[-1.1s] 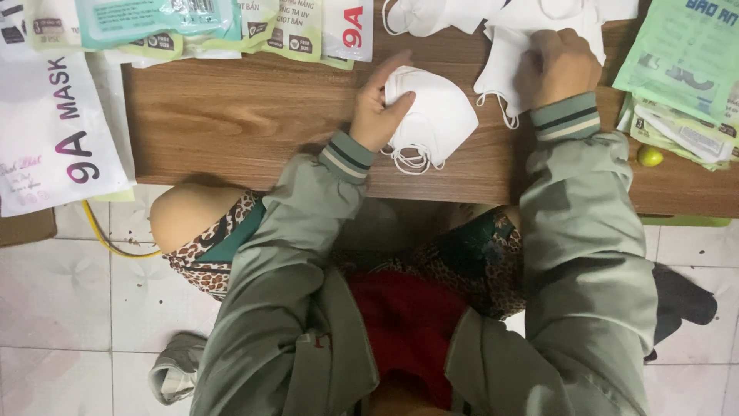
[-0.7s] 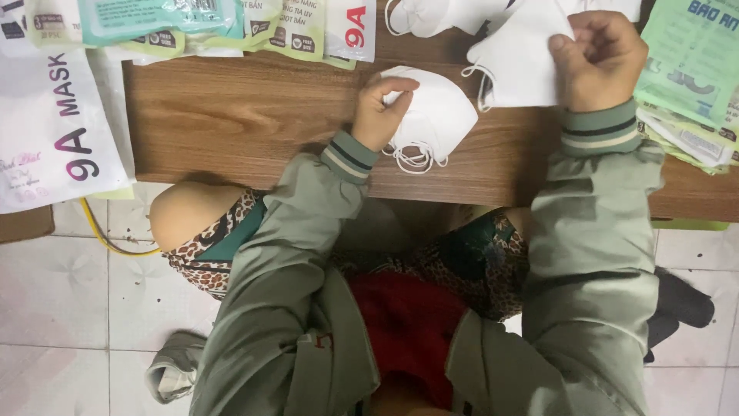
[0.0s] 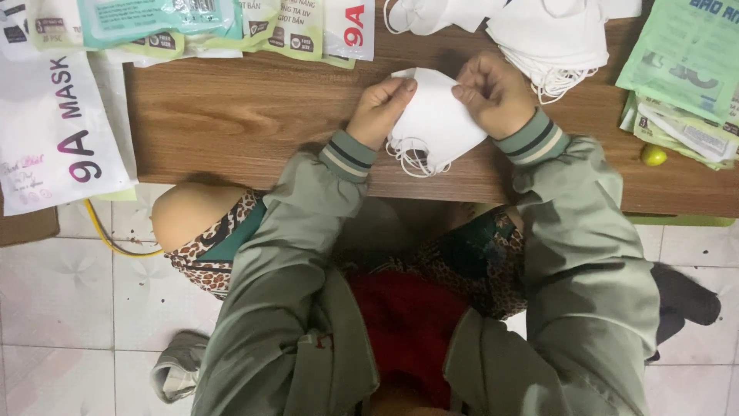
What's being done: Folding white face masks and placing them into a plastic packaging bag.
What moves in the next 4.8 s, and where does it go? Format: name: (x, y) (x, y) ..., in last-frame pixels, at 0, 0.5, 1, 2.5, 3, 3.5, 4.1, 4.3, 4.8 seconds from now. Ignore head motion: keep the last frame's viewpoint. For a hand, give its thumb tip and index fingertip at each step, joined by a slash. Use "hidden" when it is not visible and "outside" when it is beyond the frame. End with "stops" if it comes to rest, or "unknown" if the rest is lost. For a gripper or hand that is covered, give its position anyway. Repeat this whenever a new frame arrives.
white face mask: (441, 116) (467, 99) (438, 117) hidden hidden hidden hidden hidden hidden
loose bunch of white masks: (552, 37) (552, 37) (552, 37) (597, 20) (553, 59) (540, 50) stops
left hand: (412, 84)/(425, 87) (405, 78)/(411, 71) (415, 88)/(423, 90) (408, 81)/(417, 85) (408, 81)/(415, 87) (408, 80)/(418, 83) (409, 80)/(415, 90) stops
right hand: (454, 87)/(461, 85) (485, 63)/(494, 63) (450, 84)/(455, 84) outside (586, 26)/(590, 12) (549, 54)/(568, 40) (549, 55)/(568, 40) (551, 53)/(565, 48) (580, 35)/(584, 35)

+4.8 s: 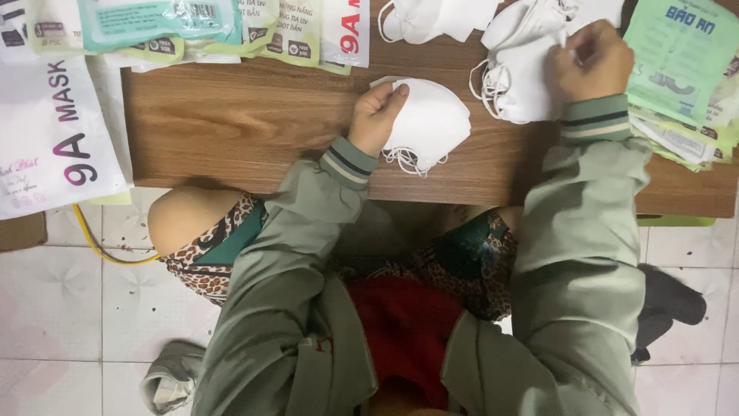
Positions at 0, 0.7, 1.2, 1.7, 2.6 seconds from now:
white face mask: (530, 81) (444, 131) (440, 132) (435, 122) (432, 121)
left hand: (406, 88)/(411, 98) (408, 92)/(421, 92) (417, 101)/(429, 98) (412, 96)/(418, 91) (410, 96)/(416, 86)
right hand: (566, 47)/(569, 47) (434, 107)/(442, 95) (429, 106)/(441, 95) (539, 64)/(556, 48) (534, 65)/(539, 63)

